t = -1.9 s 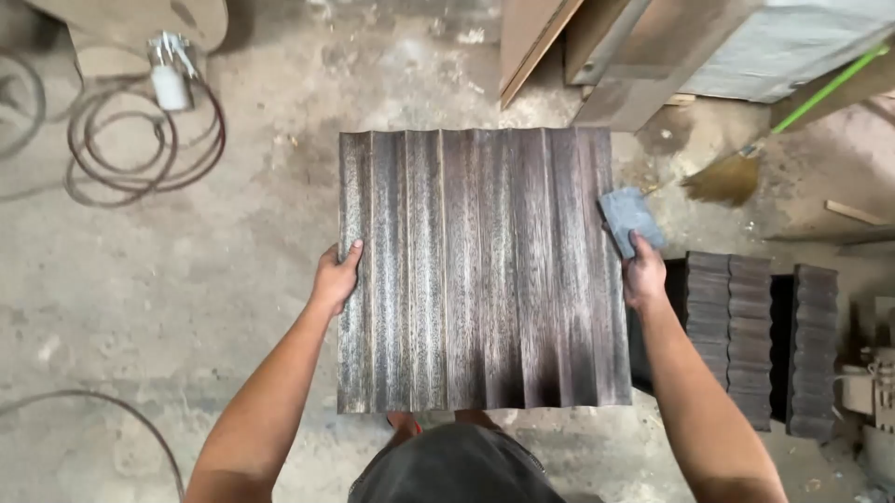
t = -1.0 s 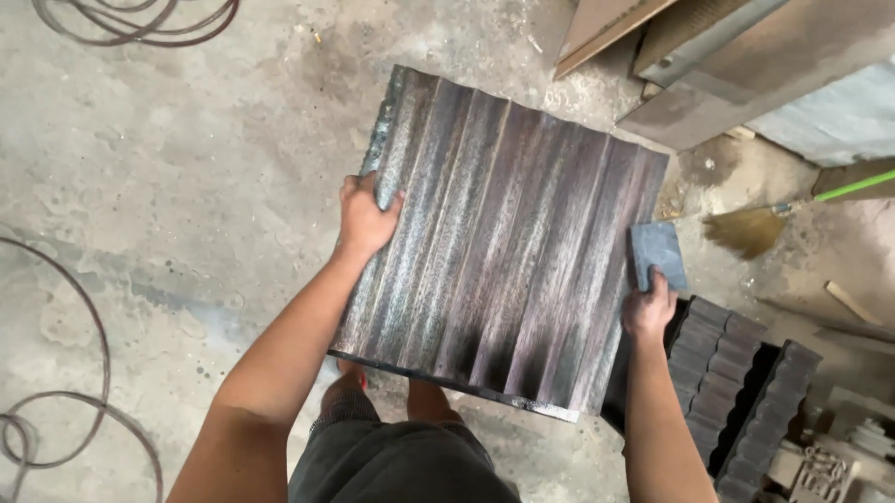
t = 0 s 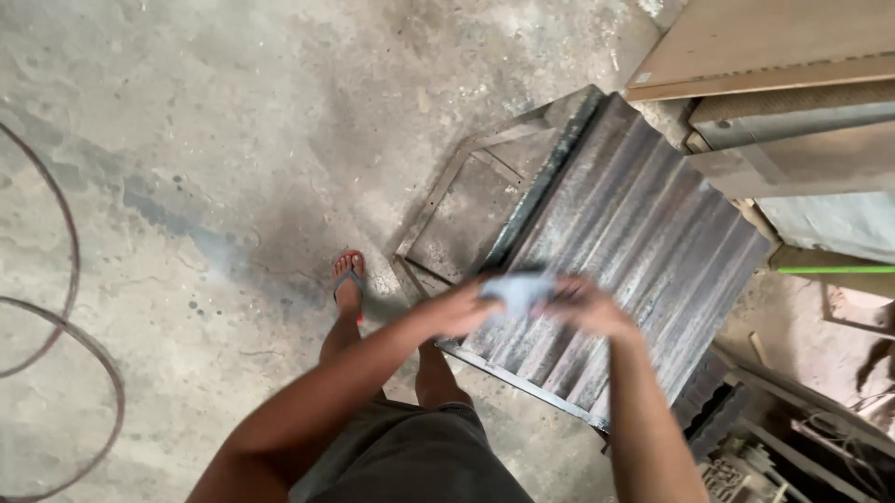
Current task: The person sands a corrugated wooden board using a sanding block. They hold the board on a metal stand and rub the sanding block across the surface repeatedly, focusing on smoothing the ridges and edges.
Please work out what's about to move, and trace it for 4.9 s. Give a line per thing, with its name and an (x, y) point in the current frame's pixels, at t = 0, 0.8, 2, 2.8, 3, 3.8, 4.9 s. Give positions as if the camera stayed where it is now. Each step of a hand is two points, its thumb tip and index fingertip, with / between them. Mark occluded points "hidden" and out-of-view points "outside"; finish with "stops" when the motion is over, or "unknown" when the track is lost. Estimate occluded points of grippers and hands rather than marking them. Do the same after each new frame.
dark corrugated wooden board: (622, 265) (616, 243) (619, 242) (625, 240) (626, 247) stops
blue-gray sanding block: (519, 292) (529, 244) (605, 110) (605, 126) (540, 238) (486, 324) (403, 389)
left hand: (518, 310)/(534, 296) (546, 268)/(540, 216) (623, 128)/(613, 88) (616, 147)/(600, 105) (548, 261)/(540, 219) (496, 348)/(486, 303) (397, 410)/(408, 373)
right hand: (533, 309)/(533, 312) (605, 209)/(636, 199) (603, 208)/(637, 198) (607, 211)/(637, 199) (608, 216)/(641, 207) (615, 213)/(644, 204) (609, 216)/(637, 204)

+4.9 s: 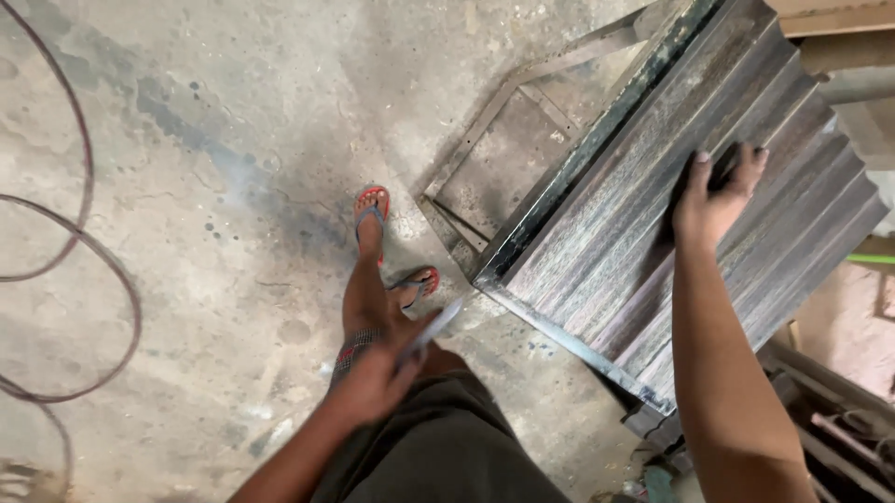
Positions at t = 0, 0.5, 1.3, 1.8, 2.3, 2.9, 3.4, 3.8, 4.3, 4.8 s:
dark corrugated wooden board: (706, 203) (779, 291) (747, 303) (732, 304) (733, 310) (720, 320) (712, 314) (712, 313) (747, 304) (788, 336)
blue-gray sanding block: (431, 330) (609, 396) (679, 421) (684, 420) (615, 385) (640, 385) (540, 339) (516, 326) (448, 359) (525, 466)
left hand: (423, 353)/(439, 313) (608, 399)/(637, 352) (658, 334)/(709, 329) (652, 331)/(703, 329) (656, 333)/(707, 333) (664, 338)/(710, 332) (658, 325)/(708, 328) (657, 327)/(705, 330) (660, 326)/(717, 331) (665, 421)/(694, 413)
right hand: (704, 153)/(743, 141) (578, 407)/(596, 396) (672, 400)/(694, 432) (677, 403)/(693, 428) (598, 368)/(628, 395) (635, 371)/(644, 391) (527, 324)/(552, 348) (502, 308)/(532, 341) (431, 341)/(459, 368) (520, 472)/(518, 476)

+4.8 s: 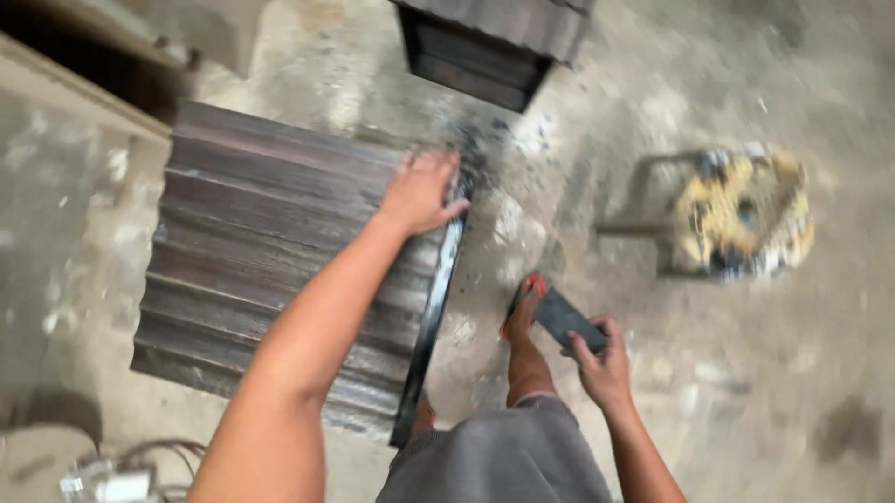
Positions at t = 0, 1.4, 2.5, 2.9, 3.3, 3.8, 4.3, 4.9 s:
dark corrugated wooden board: (291, 268) (266, 197) (258, 206) (256, 206) (251, 204) (263, 209) (261, 210) (247, 197)
blue-gray sanding block: (569, 323) (445, 120) (263, 96) (262, 94) (261, 81) (192, 69) (201, 78) (234, 82)
left hand: (469, 206)/(456, 155) (292, 140)/(239, 144) (292, 144)/(238, 148) (293, 143)/(242, 152) (290, 143)/(237, 151) (297, 147)/(243, 153) (296, 147)/(242, 153) (278, 130)/(237, 145)
right hand: (572, 334)/(583, 325) (465, 139)/(425, 112) (276, 115)/(245, 86) (273, 115)/(237, 85) (272, 95)/(242, 77) (202, 82)/(179, 70) (224, 95)/(197, 73) (240, 77)/(235, 86)

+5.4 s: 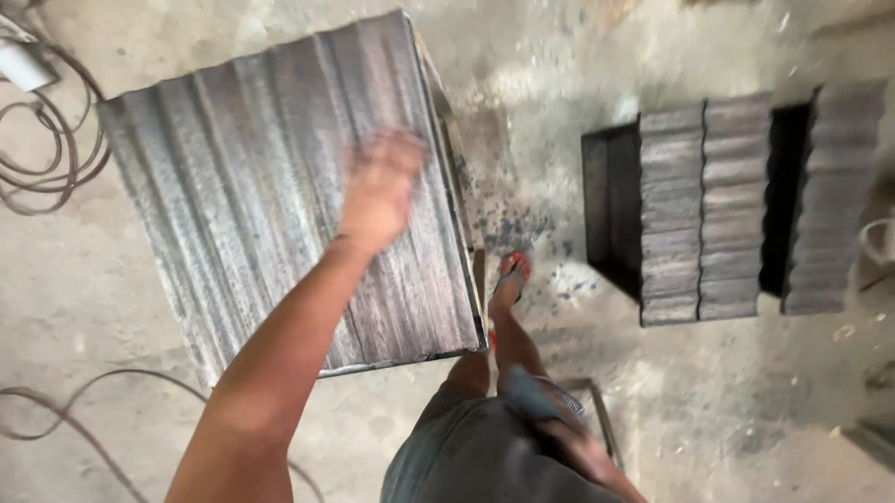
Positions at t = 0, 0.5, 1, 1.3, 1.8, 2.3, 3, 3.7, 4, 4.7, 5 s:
dark corrugated wooden board: (294, 207) (294, 237) (276, 171) (273, 173) (250, 186) (209, 132) (194, 127) (182, 133) (177, 131) (182, 132) (187, 133)
blue-gray sanding block: (536, 401) (574, 316) (527, 64) outside outside outside outside (180, 16) (188, 17) (107, 35) (85, 63)
left hand: (390, 179)/(427, 153) (437, 189)/(441, 186) (383, 1)/outside (345, 43)/(360, 41) (229, 96)/(183, 117) (247, 94)/(195, 120) (243, 87)/(197, 121) (243, 92)/(194, 121) (243, 94)/(195, 121) (247, 99)/(197, 124) (251, 100)/(201, 125)
right hand: (540, 423)/(533, 393) (582, 321)/(574, 279) (523, 67)/(503, 57) outside outside outside outside (188, 28)/(160, 27) (199, 26)/(169, 27) (119, 36)/(94, 42) (95, 70)/(64, 66)

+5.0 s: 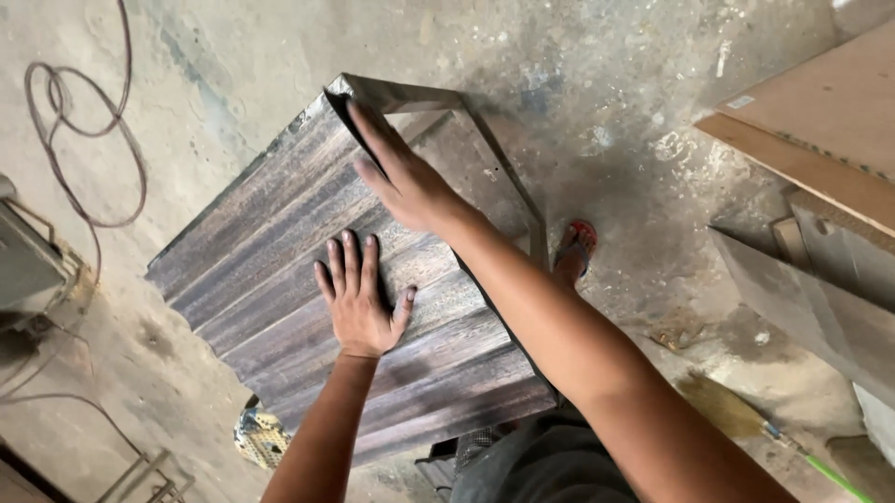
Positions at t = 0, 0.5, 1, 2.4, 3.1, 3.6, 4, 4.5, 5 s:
dark corrugated wooden board: (347, 293) (352, 286) (347, 280) (354, 297) (345, 276) (342, 276) (337, 280) (339, 292) (348, 308)
blue-gray sanding block: (364, 136) (363, 132) (460, 264) (532, 241) (410, 167) (412, 159) (450, 174) (521, 153) (625, 232)
left hand: (417, 290)/(373, 237) (419, 290)/(374, 237) (414, 288)/(372, 236) (440, 252)/(430, 221) (344, 168)/(291, 136) (343, 168)/(290, 136) (345, 170)/(291, 137) (350, 172)/(295, 138) (505, 366)/(465, 313)
right hand: (360, 162)/(347, 105) (363, 164)/(351, 107) (467, 291)/(457, 239) (516, 247)/(511, 201) (400, 157)/(391, 145) (400, 148)/(385, 135) (428, 167)/(409, 168) (508, 135)/(504, 118) (629, 245)/(616, 203)

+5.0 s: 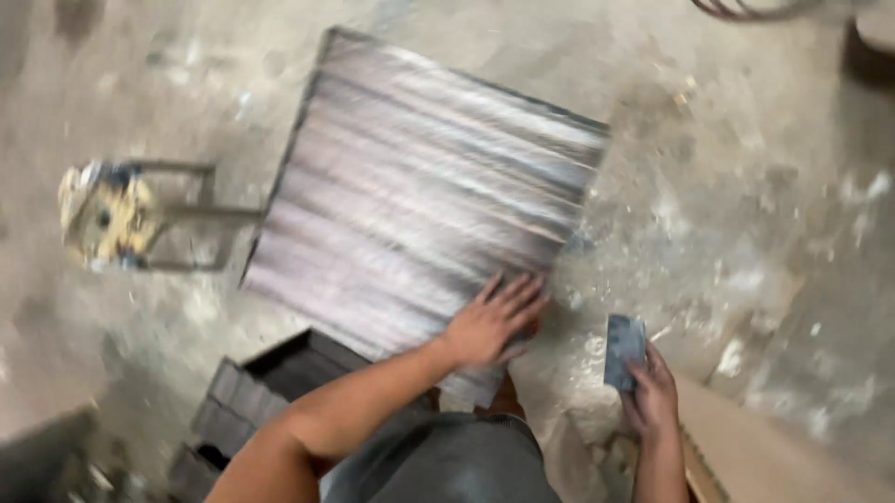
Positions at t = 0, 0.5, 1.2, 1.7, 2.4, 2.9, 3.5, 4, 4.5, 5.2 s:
dark corrugated wooden board: (427, 210) (427, 210) (427, 210) (424, 201) (425, 194) stops
blue-gray sanding block: (625, 351) (517, 356) (403, 332) (360, 344) (242, 292) (254, 297) (257, 292) (255, 290) (292, 309) (283, 304)
left hand: (534, 347)/(549, 297) (334, 370)/(318, 323) (408, 348)/(397, 313) (409, 320)/(355, 324) (292, 254)/(239, 271) (280, 266)/(244, 277) (278, 273)/(250, 274) (275, 273)/(249, 273) (351, 274)/(289, 294) (344, 265)/(279, 284)
right hand: (626, 358)/(632, 333) (525, 361)/(536, 362) (411, 312)/(396, 293) (365, 226)/(350, 185) (367, 227)/(355, 181) stops

